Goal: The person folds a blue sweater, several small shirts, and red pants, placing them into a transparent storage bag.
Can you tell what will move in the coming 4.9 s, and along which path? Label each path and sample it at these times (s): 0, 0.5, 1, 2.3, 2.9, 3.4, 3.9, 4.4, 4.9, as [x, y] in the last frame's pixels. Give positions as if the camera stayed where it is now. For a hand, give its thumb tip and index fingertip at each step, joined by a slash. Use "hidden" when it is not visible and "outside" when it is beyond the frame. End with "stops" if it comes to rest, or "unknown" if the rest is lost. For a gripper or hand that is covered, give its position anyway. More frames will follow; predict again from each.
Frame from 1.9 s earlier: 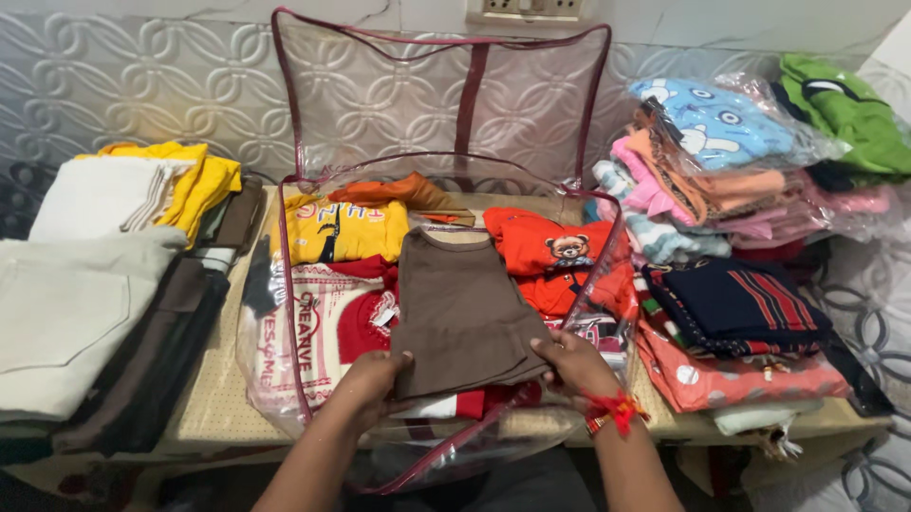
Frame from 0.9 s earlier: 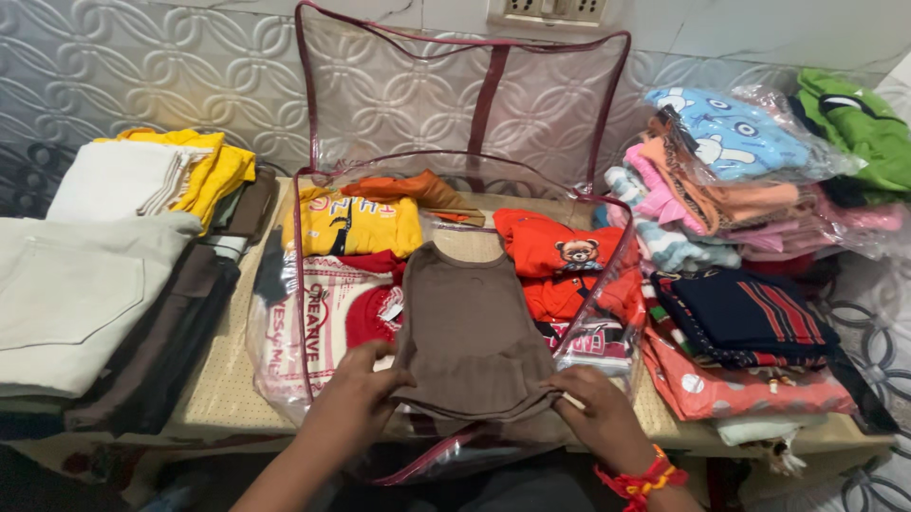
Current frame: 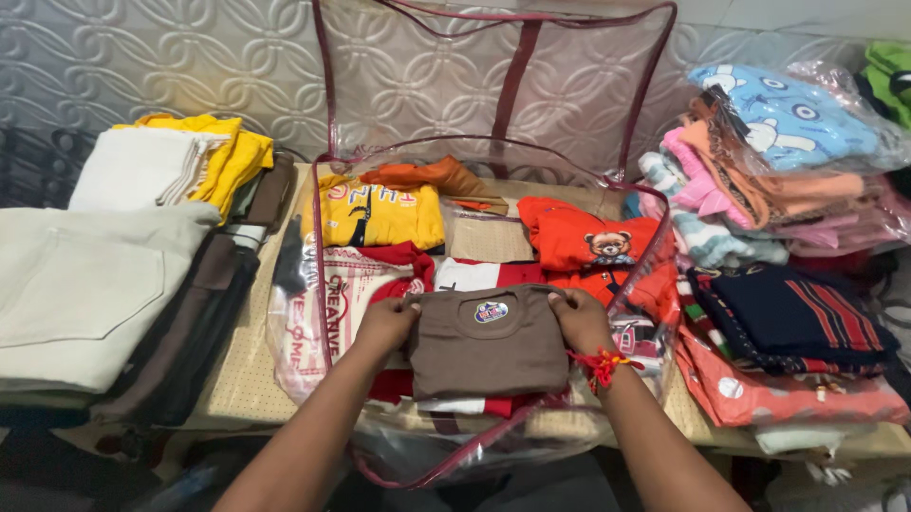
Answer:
small brown shirt: [487, 343] [476, 352] [602, 295] [794, 312] [805, 294] [802, 314] stops
red and white RACING hoodie: [481, 276] [481, 276] [481, 276] [481, 276] [481, 276] [481, 276] [481, 276] [475, 342] [476, 338]
left hand: [419, 307]/[419, 313] [424, 322]/[427, 320] [486, 231]/[513, 233] [734, 272]/[736, 270] [759, 336]/[737, 281] [497, 299]/[459, 251] [404, 334]/[347, 296] [452, 362]/[424, 347] [457, 334]/[443, 331]
right hand: [551, 295]/[552, 299] [521, 314]/[525, 312] [664, 216]/[638, 199] [897, 319]/[883, 305] [765, 276]/[809, 259] [831, 310]/[818, 304] [650, 343]/[626, 331] [653, 374]/[634, 368] [607, 384]/[594, 378]

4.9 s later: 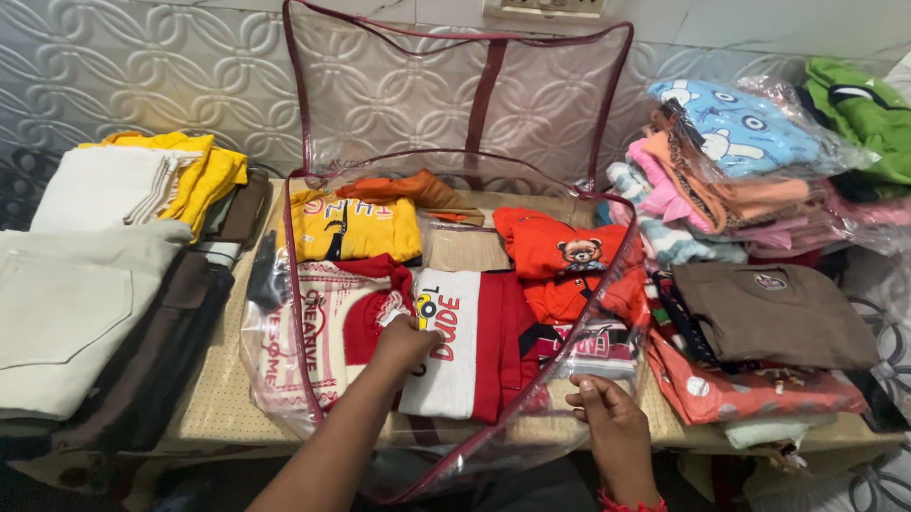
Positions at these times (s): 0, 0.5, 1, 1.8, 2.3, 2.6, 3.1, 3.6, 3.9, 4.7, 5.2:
red and white RACING hoodie: [461, 343] [487, 251] [480, 337] [474, 348] [479, 66] [466, 179] [462, 296] [457, 288] [451, 307] [464, 300] [438, 301]
left hand: [441, 339]/[428, 336] [485, 244]/[460, 225] [433, 377]/[431, 351] [442, 256]/[445, 246] outside [340, 234]/[337, 213] [372, 385]/[354, 373] [380, 338]/[387, 318] [278, 312]/[293, 304] [208, 316]/[225, 300] [453, 288]/[435, 259]
right hand: [587, 384]/[574, 379] [612, 387]/[594, 383] [636, 360]/[617, 360] [551, 296]/[554, 275] outside [591, 203]/[577, 190] [599, 361]/[596, 338] [457, 325]/[473, 296] [507, 450]/[490, 437] [392, 298]/[379, 283] [547, 289]/[517, 275]

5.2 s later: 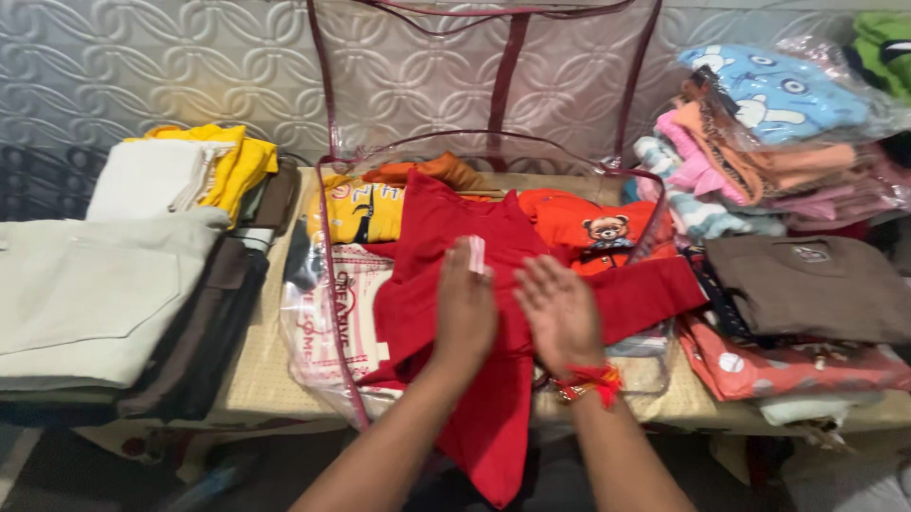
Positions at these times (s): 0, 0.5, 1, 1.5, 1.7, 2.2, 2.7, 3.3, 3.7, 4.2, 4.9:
red and white RACING hoodie: [463, 284] [480, 281] [467, 291] [461, 278] [465, 279] [467, 280] [473, 287] [475, 301] [474, 293] [462, 302] [480, 310]
left hand: [476, 270]/[459, 243] [498, 336]/[475, 286] [607, 345]/[574, 298] [430, 288]/[436, 298] [417, 311]/[410, 309] [424, 321]/[380, 294] [423, 344]/[393, 344] [455, 410]/[477, 389] [446, 315]/[436, 299] [407, 350]/[374, 330] [401, 276]/[375, 266]
right hand: [572, 271]/[541, 257] [662, 304]/[662, 312] [685, 300]/[687, 308] [436, 352]/[443, 316] [414, 359]/[418, 316] [526, 321]/[550, 294] [551, 335]/[562, 323] [545, 401]/[528, 385] [507, 318]/[523, 296] [542, 328]/[569, 312] [560, 274]/[569, 275]

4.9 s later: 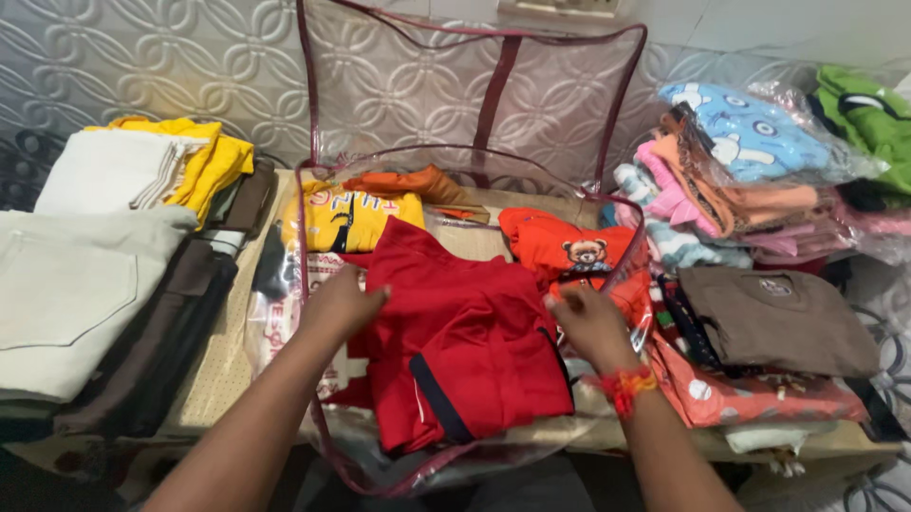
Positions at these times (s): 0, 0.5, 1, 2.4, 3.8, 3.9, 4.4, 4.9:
red and white RACING hoodie: [467, 338] [470, 350] [460, 355] [524, 323] [480, 332] [479, 331] [478, 324] [487, 333]
left hand: [387, 299]/[359, 287] [418, 246]/[405, 241] [370, 396]/[384, 374] [407, 318]/[403, 292] [455, 286]/[457, 278] [452, 278]/[458, 273] [463, 305]/[462, 298] [465, 324]/[466, 322]
right hand: [550, 306]/[558, 307] [491, 257]/[495, 250] [547, 362]/[541, 331] [612, 306]/[614, 288] [520, 246]/[514, 238] [518, 254]/[511, 239] [480, 308]/[485, 286] [487, 299]/[508, 296]

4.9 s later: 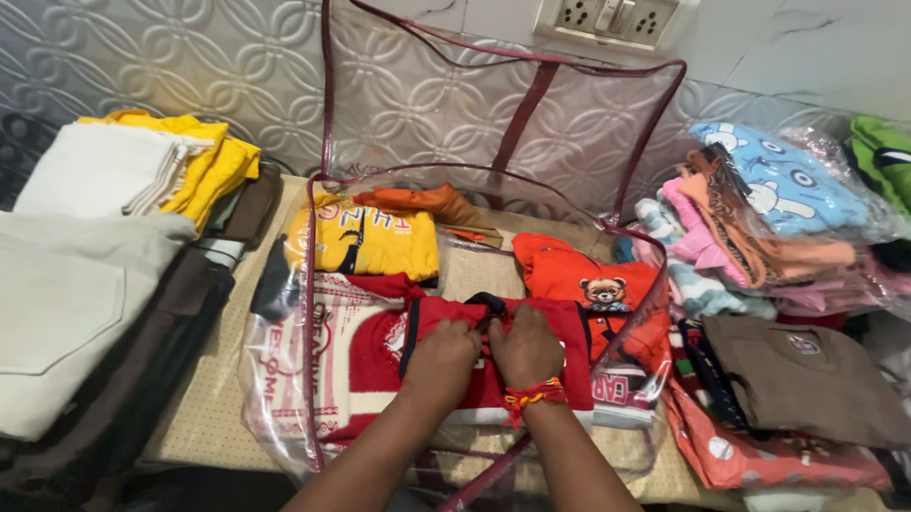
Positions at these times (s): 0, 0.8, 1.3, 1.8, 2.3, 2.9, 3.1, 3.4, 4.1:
red and white RACING hoodie: [491, 358] [504, 355] [519, 357] [539, 355] [547, 358] [548, 353] [549, 355] [541, 356] [507, 362]
left hand: [468, 349]/[469, 346] [503, 297]/[521, 318] [495, 296]/[491, 305] [500, 320]/[487, 314] [502, 328]/[496, 328] [506, 300]/[520, 321] [501, 323]/[491, 318] [513, 307]/[495, 306] [425, 330]/[419, 344]
right hand: [493, 321]/[515, 318] [515, 331]/[516, 321] [515, 327]/[518, 319] [515, 338]/[515, 325] [523, 338]/[524, 327] [528, 337]/[528, 325] [520, 347]/[520, 338] [525, 366]/[520, 343] [551, 327]/[562, 338]

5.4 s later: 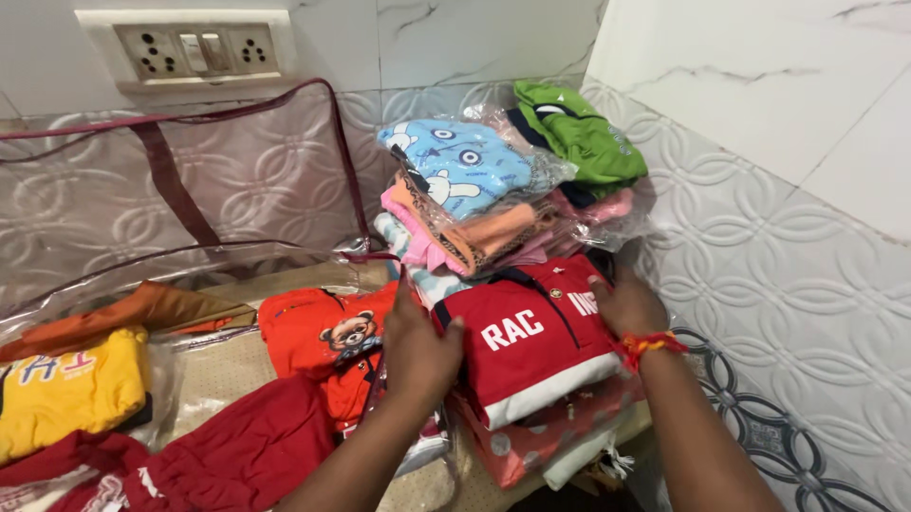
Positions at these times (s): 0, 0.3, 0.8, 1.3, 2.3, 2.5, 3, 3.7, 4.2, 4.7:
red and white RACING hoodie: [531, 333] [528, 334] [525, 337] [523, 337] [472, 443] stops
small red pants: [235, 452] [235, 452] [235, 452] [235, 452] [81, 488] [82, 485] outside outside outside [190, 424]
left hand: [462, 317]/[413, 285] [535, 327]/[516, 286] [533, 342]/[513, 297] [380, 436]/[377, 390] outside outside outside unknown
right hand: [586, 279]/[605, 279] [530, 293]/[536, 265] [544, 306]/[549, 274] [542, 296]/[556, 271] [103, 394]/[96, 384] [192, 303]/[170, 269] outside [153, 357]/[152, 325] [21, 75]/outside [17, 317]/outside

